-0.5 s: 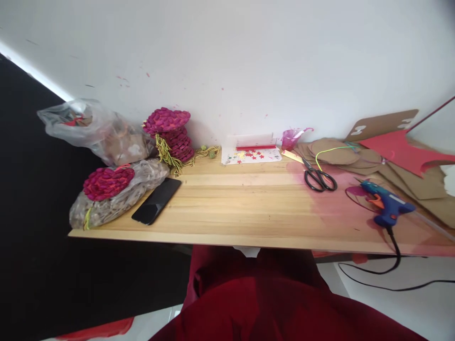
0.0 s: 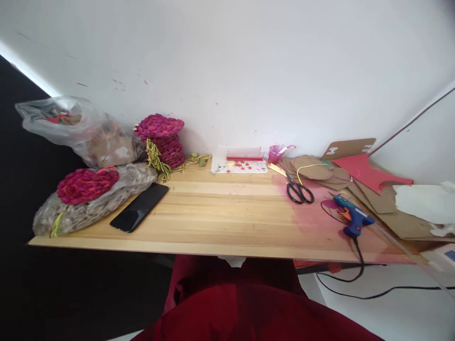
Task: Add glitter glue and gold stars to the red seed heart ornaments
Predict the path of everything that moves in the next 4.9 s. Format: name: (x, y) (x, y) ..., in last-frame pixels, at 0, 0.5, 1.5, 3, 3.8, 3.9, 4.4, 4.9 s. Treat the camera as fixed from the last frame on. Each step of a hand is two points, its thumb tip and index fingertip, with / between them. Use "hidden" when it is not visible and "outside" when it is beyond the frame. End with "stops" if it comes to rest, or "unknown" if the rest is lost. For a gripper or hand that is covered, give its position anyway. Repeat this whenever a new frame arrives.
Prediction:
red seed heart ornament with tassel: (160, 125) (160, 125) (160, 125) (160, 125) (160, 125) (160, 125) (219, 190) (203, 200)
red seed heart ornament with tassel: hidden hidden hidden (158, 121) (252, 200) (258, 203) (248, 205) (250, 200)

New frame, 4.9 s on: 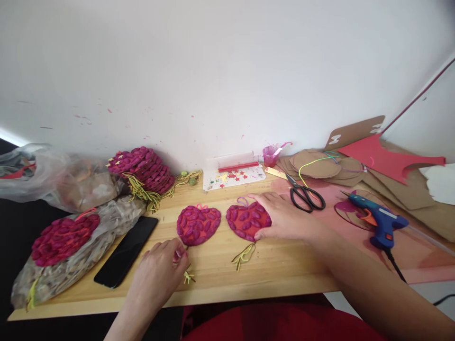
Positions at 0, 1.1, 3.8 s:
left hand: (182, 252)/(181, 258) (252, 251)/(273, 252) (260, 259)/(265, 253)
right hand: (256, 239)/(245, 200) (253, 222)/(249, 190) (327, 155)/(324, 157)

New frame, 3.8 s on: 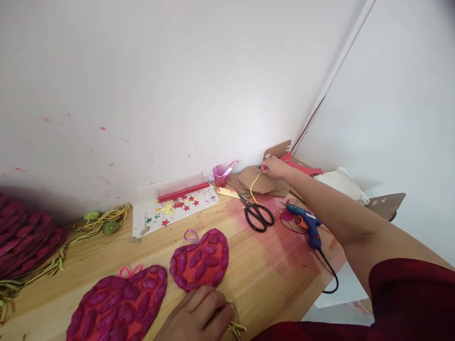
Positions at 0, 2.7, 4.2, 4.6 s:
yellow-green wire: (255, 181) (279, 186) stops
left hand: (232, 330)/(234, 310) (225, 334)/(242, 321) (212, 303)/(223, 292) (222, 317)/(227, 312)
right hand: (265, 171)/(263, 172) (271, 258)/(270, 259) (314, 246)/(312, 231) (294, 253)/(291, 240)

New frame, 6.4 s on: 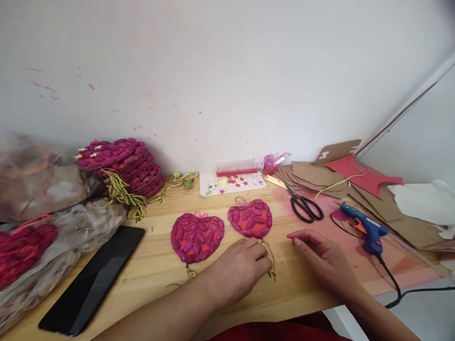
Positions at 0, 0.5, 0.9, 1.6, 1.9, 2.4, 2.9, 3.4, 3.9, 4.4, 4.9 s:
left hand: (267, 269)/(265, 270) (246, 236)/(260, 231) (252, 251)/(266, 242) (264, 260)/(273, 256) (256, 250)/(271, 239) (263, 254)/(269, 246) (263, 253)/(267, 248) (246, 289)/(252, 283) (188, 321)/(214, 301) (186, 280)/(204, 270) (193, 295)/(204, 296)
right hand: (293, 239)/(289, 240) (273, 269)/(264, 251) (281, 280)/(284, 288) (279, 262)/(268, 256) (274, 266)/(265, 253) (284, 296)/(275, 292) (288, 298)/(283, 299) (300, 288)/(297, 290) (293, 286)/(290, 289) stops

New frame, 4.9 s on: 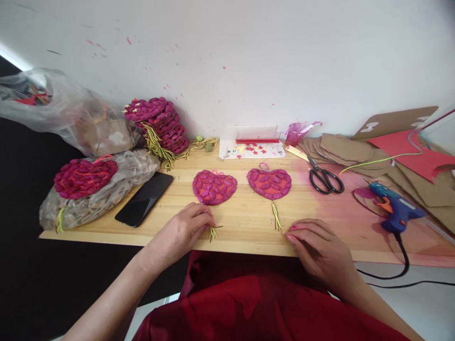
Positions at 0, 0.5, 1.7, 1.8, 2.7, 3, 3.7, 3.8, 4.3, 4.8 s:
left hand: (207, 223)/(215, 226) (205, 226)/(218, 213) (204, 219)/(217, 215) (208, 219)/(217, 213) (208, 197)/(218, 187) (228, 163)/(227, 160) (224, 147)/(226, 146) (226, 152)/(229, 152) (237, 165)/(241, 164) (242, 170)/(243, 163)
right hand: (292, 236)/(288, 238) (291, 236)/(288, 237) (291, 236)/(289, 238) (292, 236)/(289, 237) (292, 235)/(288, 235) (293, 231)/(288, 233) (254, 182)/(254, 188) (251, 182)/(250, 187) (256, 182)/(254, 186) (266, 148)/(263, 150)

